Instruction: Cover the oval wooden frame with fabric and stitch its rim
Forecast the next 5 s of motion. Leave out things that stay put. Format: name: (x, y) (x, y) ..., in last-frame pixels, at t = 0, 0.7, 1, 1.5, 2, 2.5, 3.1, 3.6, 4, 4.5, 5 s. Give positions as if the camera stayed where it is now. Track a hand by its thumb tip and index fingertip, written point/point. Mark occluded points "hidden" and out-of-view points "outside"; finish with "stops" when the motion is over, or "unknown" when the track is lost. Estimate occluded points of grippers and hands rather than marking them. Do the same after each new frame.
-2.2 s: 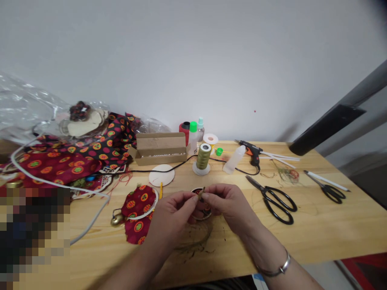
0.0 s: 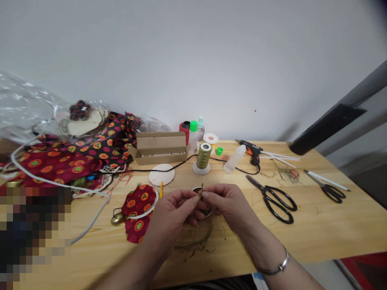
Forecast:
left hand: (202, 198)/(201, 199) (202, 195)/(202, 199) (201, 196)/(201, 199) (201, 195)/(200, 198) (201, 196)/(201, 199) (201, 197)/(201, 200) (201, 196)/(202, 199) (202, 199)/(204, 200) (201, 200)/(203, 200) (201, 204)/(208, 199) (192, 198)/(196, 199)
right hand: (201, 193)/(198, 196) (201, 193)/(199, 198) (201, 194)/(199, 198) (200, 195)/(199, 195) (199, 195)/(201, 197) (199, 196)/(200, 196) (201, 194)/(202, 195) (200, 192)/(206, 198) (202, 194)/(202, 198) (201, 192)/(201, 198) (212, 189)/(214, 195)

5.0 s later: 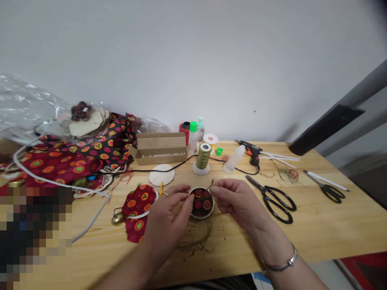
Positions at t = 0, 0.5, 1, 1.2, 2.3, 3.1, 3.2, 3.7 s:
bundle of olive-green thread: (200, 229) (202, 228) (201, 228) (199, 228) (202, 230) (255, 214) (268, 229) (262, 226)
left hand: (192, 197)/(196, 199) (203, 202)/(210, 189) (199, 198)/(208, 189) (202, 199)/(208, 192) (203, 203)/(209, 207) (193, 209)/(197, 215) (185, 207)/(187, 216) (199, 209)/(206, 195)
right hand: (212, 189)/(214, 195) (207, 197)/(208, 204) (205, 198)/(207, 203) (204, 200)/(205, 204) (210, 195)/(210, 199) unknown

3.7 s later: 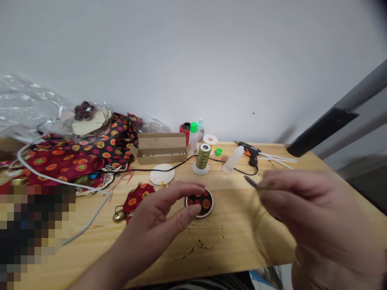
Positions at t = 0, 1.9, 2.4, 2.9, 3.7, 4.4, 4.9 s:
bundle of olive-green thread: (259, 222) (269, 188) (281, 212) (228, 234) (189, 233) stops
left hand: (199, 206)/(206, 193) (192, 203)/(198, 200) (189, 205)/(195, 205) (199, 182)/(210, 176) (197, 174)/(203, 168) (197, 177)/(203, 176) (194, 177)/(200, 178)

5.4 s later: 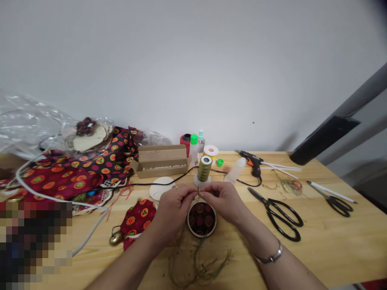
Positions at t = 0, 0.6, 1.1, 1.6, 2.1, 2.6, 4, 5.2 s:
left hand: (194, 193)/(200, 194) (194, 189)/(195, 195) (192, 185)/(193, 190) (191, 184)/(190, 189) (197, 188)/(197, 191) (199, 191)/(201, 195) (201, 195)/(204, 197) (198, 191)/(199, 195)
right hand: (200, 194)/(198, 196) (201, 192)/(199, 192) (194, 200)/(194, 212) (188, 217)/(192, 231) (206, 188)/(206, 185) (195, 197)/(192, 184) (200, 190)/(200, 193) (202, 188)/(203, 191)

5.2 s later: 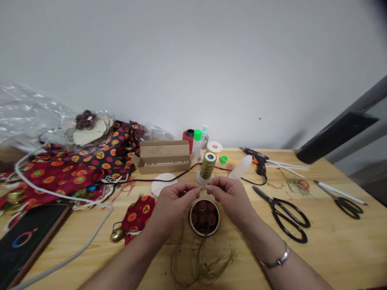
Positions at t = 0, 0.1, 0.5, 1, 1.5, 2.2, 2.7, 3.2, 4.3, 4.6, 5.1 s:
left hand: (202, 189)/(203, 193) (200, 188)/(201, 190) (200, 190)/(202, 192) (207, 202)/(213, 205) (194, 195)/(199, 189) (204, 194)/(211, 188) (206, 194)/(207, 198) (208, 197)/(207, 204) (201, 188)/(202, 193) (197, 185)/(199, 190) (195, 183)/(194, 186)
right hand: (206, 186)/(206, 189) (207, 186)/(206, 188) (210, 183)/(209, 187) (211, 181)/(211, 185) (210, 181)/(212, 187) (204, 191)/(205, 196) (203, 192)/(206, 194) (204, 194)/(208, 195) (207, 188)/(209, 197) (196, 208)/(202, 226) (217, 200)/(211, 207)

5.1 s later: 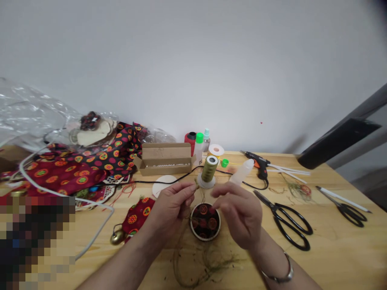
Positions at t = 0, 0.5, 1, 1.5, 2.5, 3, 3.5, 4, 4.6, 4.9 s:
bundle of olive-green thread: (197, 258) (199, 259) (199, 256) (201, 257) (203, 258) stops
left hand: (197, 186)/(196, 189) (207, 194)/(208, 198) (206, 195)/(206, 198) (209, 197)/(211, 198) (208, 199)/(212, 196) (210, 202)/(214, 200) (209, 197)/(212, 198) (208, 197)/(211, 196) (207, 197)/(209, 202) (205, 197)/(204, 202)
right hand: (219, 204)/(213, 210) (212, 190)/(206, 182) (227, 178)/(222, 175) (206, 191)/(198, 192) (208, 192)/(209, 197) (208, 194)/(209, 199) (208, 192)/(205, 192) (206, 195)/(208, 196) (209, 193)/(210, 196) (212, 190)/(211, 194)

